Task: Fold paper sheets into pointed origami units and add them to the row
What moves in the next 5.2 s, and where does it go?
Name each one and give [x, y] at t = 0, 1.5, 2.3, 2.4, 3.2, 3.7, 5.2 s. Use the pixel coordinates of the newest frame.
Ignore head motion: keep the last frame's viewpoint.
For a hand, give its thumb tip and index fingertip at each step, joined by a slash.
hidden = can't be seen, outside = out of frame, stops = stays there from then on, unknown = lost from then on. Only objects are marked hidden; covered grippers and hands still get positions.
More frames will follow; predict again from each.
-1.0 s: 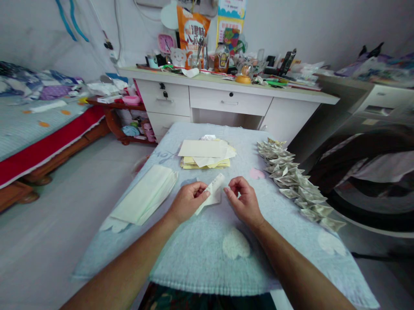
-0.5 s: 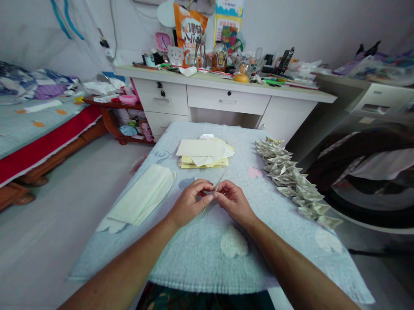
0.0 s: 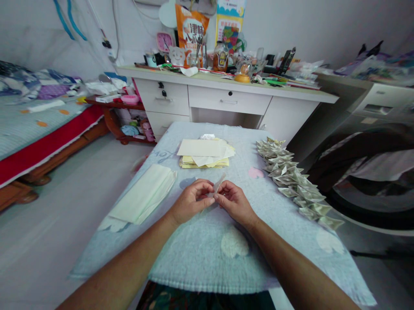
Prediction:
folded cream paper piece: [217, 187] [218, 197] [214, 196] [213, 196] [216, 202] [215, 200] [214, 184]
left hand: [214, 200]/[213, 194] [214, 199]/[214, 187] [206, 193]/[213, 184] [205, 194]/[212, 185] [213, 195]/[214, 188] [208, 191]/[208, 189] [207, 186]/[206, 186]
right hand: [214, 197]/[217, 195] [222, 195]/[221, 192] [222, 197]/[217, 190] [222, 197]/[216, 189] [216, 201]/[216, 192] [219, 198]/[218, 186] [217, 197]/[216, 193]

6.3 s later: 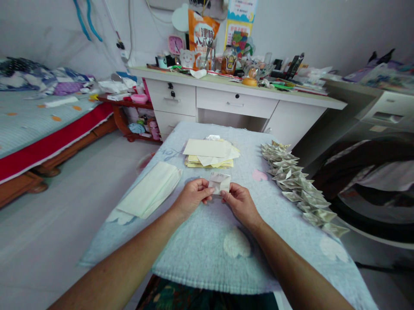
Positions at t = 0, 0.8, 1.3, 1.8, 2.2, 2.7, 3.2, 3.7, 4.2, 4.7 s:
folded cream paper piece: [220, 184] [220, 197] [217, 198] [212, 201] [211, 200] [216, 189] stops
left hand: [216, 189]/[212, 190] [214, 194]/[214, 194] [214, 189]/[211, 193] [212, 190]/[211, 195] [212, 187]/[212, 190] [219, 195]/[218, 184] [216, 195]/[216, 192] [217, 198]/[218, 189] [217, 197]/[220, 194] [217, 197]/[217, 195]
right hand: [221, 192]/[223, 196] [227, 191]/[228, 190] [226, 191]/[227, 194] [220, 196]/[222, 200] [220, 197]/[221, 202] [227, 189]/[228, 190] [223, 198]/[220, 197] stops

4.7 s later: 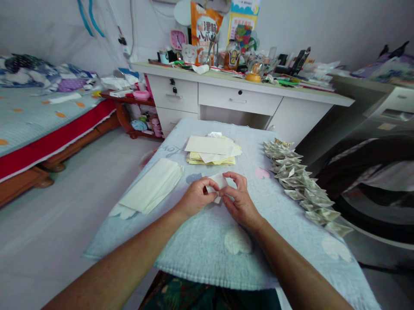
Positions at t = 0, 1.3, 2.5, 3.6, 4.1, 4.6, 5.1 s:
folded cream paper piece: [217, 184] [220, 182] [218, 188] [215, 201] [213, 200] [212, 201] [215, 199]
left hand: [218, 194]/[219, 192] [219, 198]/[217, 197] [216, 196]/[220, 183] [218, 191]/[218, 189] [217, 190]/[218, 190] stops

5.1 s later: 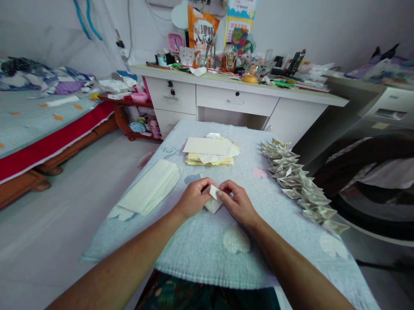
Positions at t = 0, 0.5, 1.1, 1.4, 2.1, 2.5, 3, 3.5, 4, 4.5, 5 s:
folded cream paper piece: [213, 199] [213, 201] [212, 203] [210, 196] [218, 189] [220, 194] [220, 197] [222, 197] [223, 196] [218, 198] [219, 201]
left hand: [216, 192]/[215, 193] [213, 184]/[215, 190] [215, 187]/[212, 190] [209, 181]/[207, 184] [217, 190]/[214, 184] [216, 195]/[215, 175] [217, 202]/[219, 203] [216, 203]/[218, 204] [217, 205]/[220, 204] [210, 202]/[220, 196] [216, 203]/[218, 204]
right hand: [219, 193]/[220, 194] [217, 195]/[220, 199] [217, 194]/[221, 200] [220, 192]/[223, 198] [224, 189]/[227, 182] [227, 188]/[227, 183] [222, 191]/[227, 186] [223, 186]/[232, 182] [231, 187]/[232, 184] [228, 201]/[226, 196] [223, 203]/[220, 201]

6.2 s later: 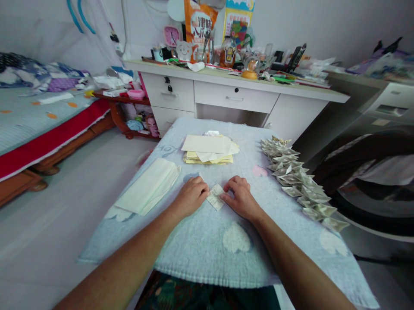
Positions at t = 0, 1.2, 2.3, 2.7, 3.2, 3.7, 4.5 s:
left hand: [208, 192]/[208, 196] [209, 193]/[206, 196] [208, 192]/[219, 187] stops
right hand: [221, 195]/[224, 192] [225, 191]/[227, 195] [225, 191]/[228, 196] [225, 191]/[229, 195] [229, 187]/[231, 185] [216, 191]/[225, 173] [219, 192]/[227, 170]

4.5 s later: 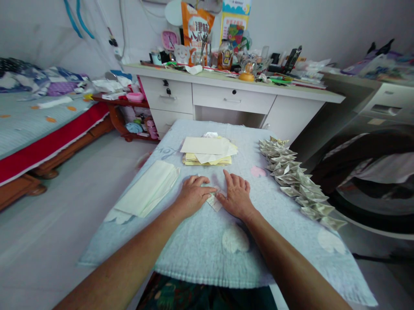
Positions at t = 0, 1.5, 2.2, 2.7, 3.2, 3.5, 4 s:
folded cream paper piece: [214, 201] [219, 185] [222, 186] stops
bunch of pale paper sheets: [148, 189] [148, 189] [148, 189] [148, 189] [149, 180] [138, 178] [138, 178]
left hand: [209, 194]/[217, 190] [217, 190]/[213, 187] [178, 177]/[177, 172] [155, 192]/[146, 175] [149, 184]/[146, 175] [135, 178]/[141, 173] [134, 178]/[141, 175]
right hand: [218, 192]/[225, 171] [222, 191]/[223, 192] [230, 192]/[226, 191] stops

